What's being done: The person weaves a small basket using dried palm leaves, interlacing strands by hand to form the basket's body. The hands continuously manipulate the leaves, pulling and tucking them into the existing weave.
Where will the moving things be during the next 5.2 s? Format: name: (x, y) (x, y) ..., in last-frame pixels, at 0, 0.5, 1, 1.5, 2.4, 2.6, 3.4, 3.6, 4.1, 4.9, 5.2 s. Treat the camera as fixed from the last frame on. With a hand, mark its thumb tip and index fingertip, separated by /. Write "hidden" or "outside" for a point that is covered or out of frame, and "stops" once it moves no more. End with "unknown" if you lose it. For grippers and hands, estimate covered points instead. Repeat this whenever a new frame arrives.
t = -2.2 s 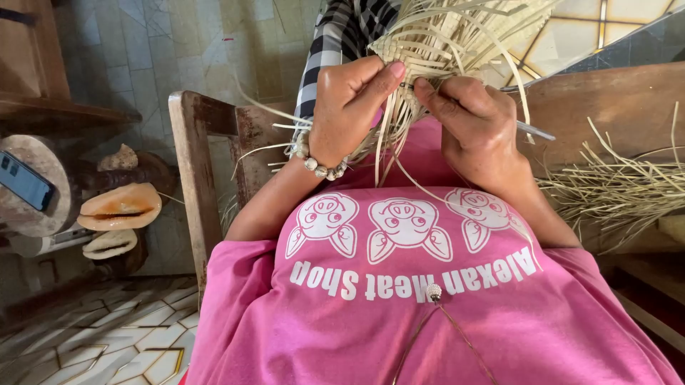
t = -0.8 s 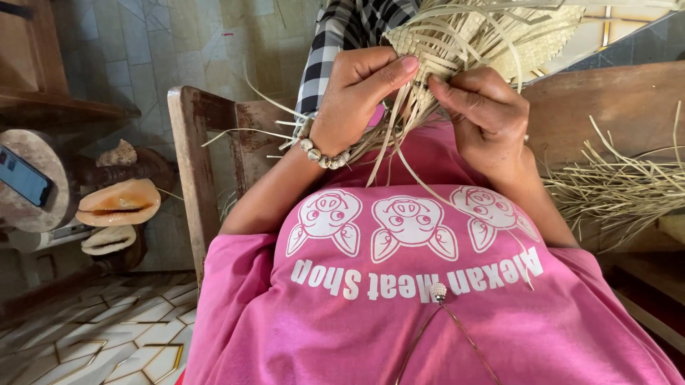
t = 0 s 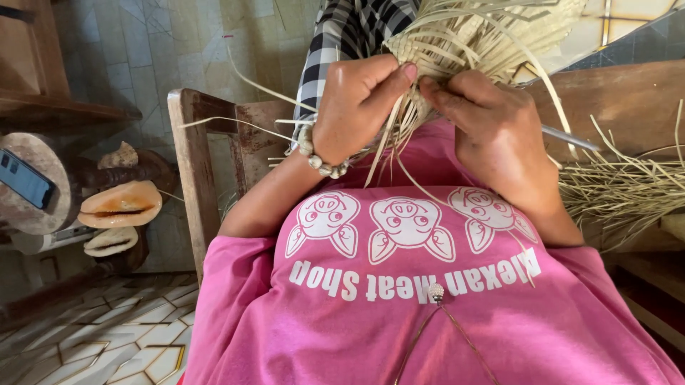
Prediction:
woven palm-leaf basket: (466, 45) (474, 51) (469, 47) (466, 44) (471, 45) (477, 45) (475, 51) (475, 52) (476, 45) (502, 55) (477, 34)
slim metal weaving tool: (546, 129) (531, 154) (524, 135) (533, 128) (505, 134) (524, 135) (517, 124) (531, 109) hidden hidden hidden
left hand: (414, 69)/(376, 102) (411, 76)/(388, 106) (410, 72)/(376, 100) (409, 68)/(367, 96) (405, 66)/(368, 95) (393, 90)/(374, 98) (398, 88)/(385, 106) (400, 86)/(379, 98) (418, 94)/(408, 100) (422, 77)/(402, 107) (415, 63)/(383, 99)
right hand: (450, 93)/(424, 87) (440, 102)/(428, 99) (440, 89)/(427, 93) (427, 96)/(418, 94) (419, 93)/(418, 89) (426, 90)/(419, 89) (425, 100)/(424, 106) (423, 95)/(431, 106) (437, 93)/(444, 94) (438, 102)/(444, 100) (436, 89)/(438, 91)

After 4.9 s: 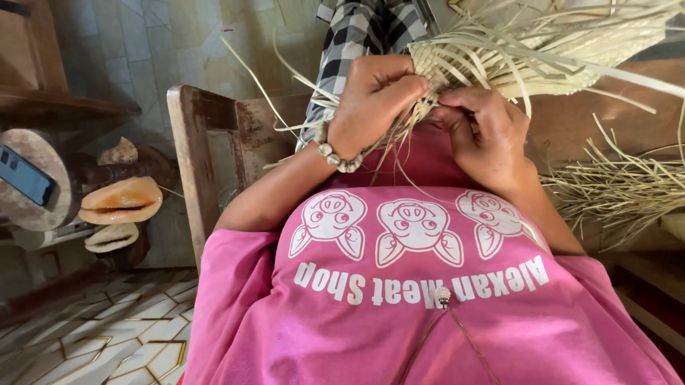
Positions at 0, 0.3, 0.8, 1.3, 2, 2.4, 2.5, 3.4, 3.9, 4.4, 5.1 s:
woven palm-leaf basket: (508, 56) (484, 35) (515, 26) (522, 32) (510, 41) (511, 40) (510, 40) (507, 52) (486, 35) (459, 46) (466, 43)
slim metal weaving tool: hidden hidden hidden hidden (422, 10) (422, 10) (422, 10) (422, 10) (571, 144) (577, 163) (559, 166)
left hand: (426, 78)/(405, 109) (419, 65)/(387, 101) (421, 70)/(442, 72) (438, 127)/(451, 123) (428, 72)/(431, 75) (422, 67)/(427, 73) (426, 73)/(424, 71) (427, 61)/(397, 77) (454, 61)/(415, 90) (403, 48)/(391, 75) (415, 61)/(377, 83)
right hand: (442, 103)/(448, 101) (440, 90)/(443, 93) (468, 84)/(470, 80) (469, 71)/(472, 73) (461, 84)/(463, 90) (458, 86)/(459, 89) (452, 87)/(456, 91) (463, 97)/(456, 90) (496, 80)/(472, 72) (491, 84)/(501, 97) (493, 115)/(468, 95)

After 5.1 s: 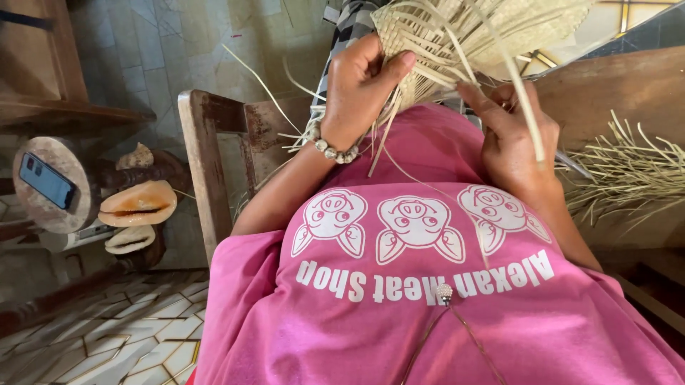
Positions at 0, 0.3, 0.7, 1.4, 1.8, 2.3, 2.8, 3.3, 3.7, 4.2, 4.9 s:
woven palm-leaf basket: (466, 37) (472, 41) (478, 33) (487, 41) (488, 43) (478, 40) (455, 45) (462, 45) (457, 45) (474, 47) (464, 44)
slim metal weaving tool: (562, 158) (568, 120) (559, 141) (553, 141) (558, 138) (538, 129) (523, 120) (536, 121) (522, 126) (516, 126) (524, 120)
left hand: (413, 57)/(376, 81) (419, 65)/(408, 80) (426, 61)/(406, 88) (417, 45)/(399, 75) (421, 59)/(400, 85) (419, 65)/(415, 67) (395, 64)/(388, 95) (404, 66)/(391, 93) (396, 62)/(385, 92) (409, 71)/(409, 87) (401, 71)/(390, 94)
right hand: (497, 110)/(470, 90) (640, 90)/(636, 106) (485, 90)/(447, 76) (479, 84)/(450, 73) (472, 86)/(442, 76) (446, 79)/(441, 71) (442, 82)/(436, 77) (440, 83)/(427, 83) (425, 80)/(429, 83) (436, 84)/(432, 86) (447, 88)/(429, 84)

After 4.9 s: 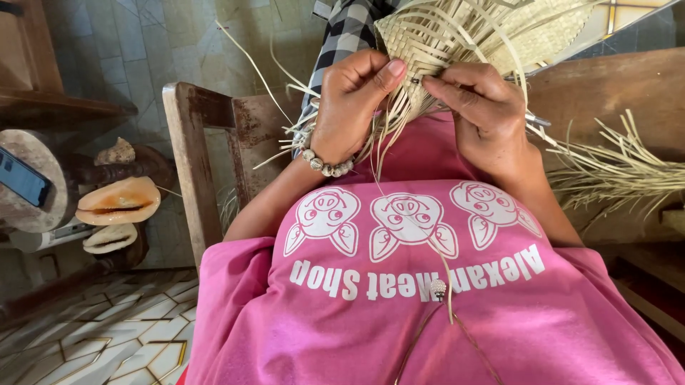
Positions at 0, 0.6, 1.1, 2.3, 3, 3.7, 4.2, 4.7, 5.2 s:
slim metal weaving tool: (531, 118) (531, 129) (529, 123) (524, 123) (543, 124) (531, 123) (539, 123) (527, 121) (529, 120)
left hand: (402, 66)/(389, 90) (402, 71)/(393, 90) (404, 63)/(404, 87) (405, 65)/(403, 85) (411, 69)/(404, 86) (408, 70)/(399, 89) (408, 69)/(405, 81) (411, 75)/(399, 91) (412, 76)/(408, 83)
right hand: (447, 84)/(429, 80) (433, 81)/(427, 83) (436, 76)/(436, 74) (441, 79)/(431, 74) (455, 80)/(433, 74) (444, 83)/(434, 75) stops

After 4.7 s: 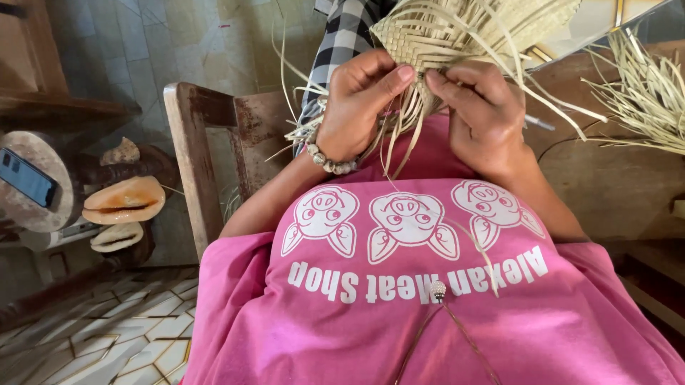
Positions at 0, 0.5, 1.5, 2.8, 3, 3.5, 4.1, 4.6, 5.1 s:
woven palm-leaf basket: (460, 35) (466, 40) (464, 37) (477, 35) (473, 37) (482, 36) (502, 37) (505, 34) (518, 29)
slim metal weaving tool: (530, 119) (533, 117) (525, 122) (540, 118) (536, 120) (529, 115) hidden hidden outside
left hand: (410, 73)/(399, 89) (412, 74)/(407, 81) (409, 66)/(378, 90) (420, 49)/(384, 76) (418, 49)/(388, 76) (419, 43)/(377, 78) (426, 80)/(400, 93) (426, 76)/(418, 86) (446, 73)/(423, 85)
right hand: (440, 78)/(434, 73) (442, 82)/(435, 83) (440, 91)/(429, 91) (455, 76)/(441, 80) (455, 75)/(440, 79) (449, 71)/(439, 74) (461, 81)/(447, 92) (453, 87)/(457, 89) (465, 77)/(461, 84)

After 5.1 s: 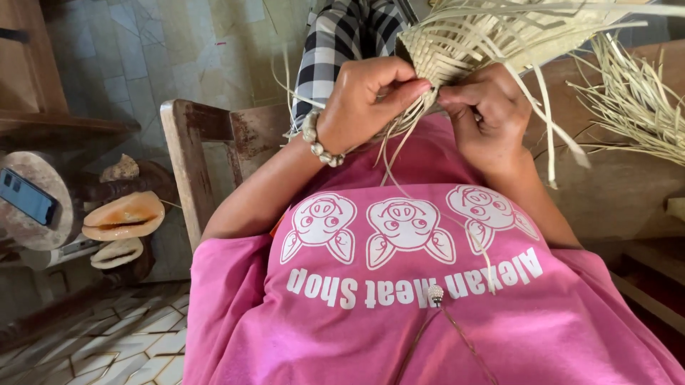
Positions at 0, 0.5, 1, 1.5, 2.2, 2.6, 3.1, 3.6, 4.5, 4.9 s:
woven palm-leaf basket: (492, 43) (493, 53) (508, 46) (519, 45) (530, 48) (529, 76) (541, 74) (507, 52) (486, 52) (485, 55)
left hand: (427, 85)/(407, 97) (426, 86)/(398, 107) (442, 61)/(396, 88) (425, 66)/(443, 70) (421, 106)/(427, 101) (372, 95)/(374, 103) (474, 23)/(470, 19) (423, 91)/(420, 88) (383, 62)/(384, 77) (404, 64)/(402, 68)
right hand: (447, 88)/(443, 95) (451, 100)/(441, 108) (470, 83)/(452, 83) (456, 73)/(460, 69) (451, 97)/(457, 61) (517, 46)/(513, 65) (452, 85)/(446, 93) (438, 80)/(449, 82) (435, 79)/(439, 73) (429, 84)/(437, 85)

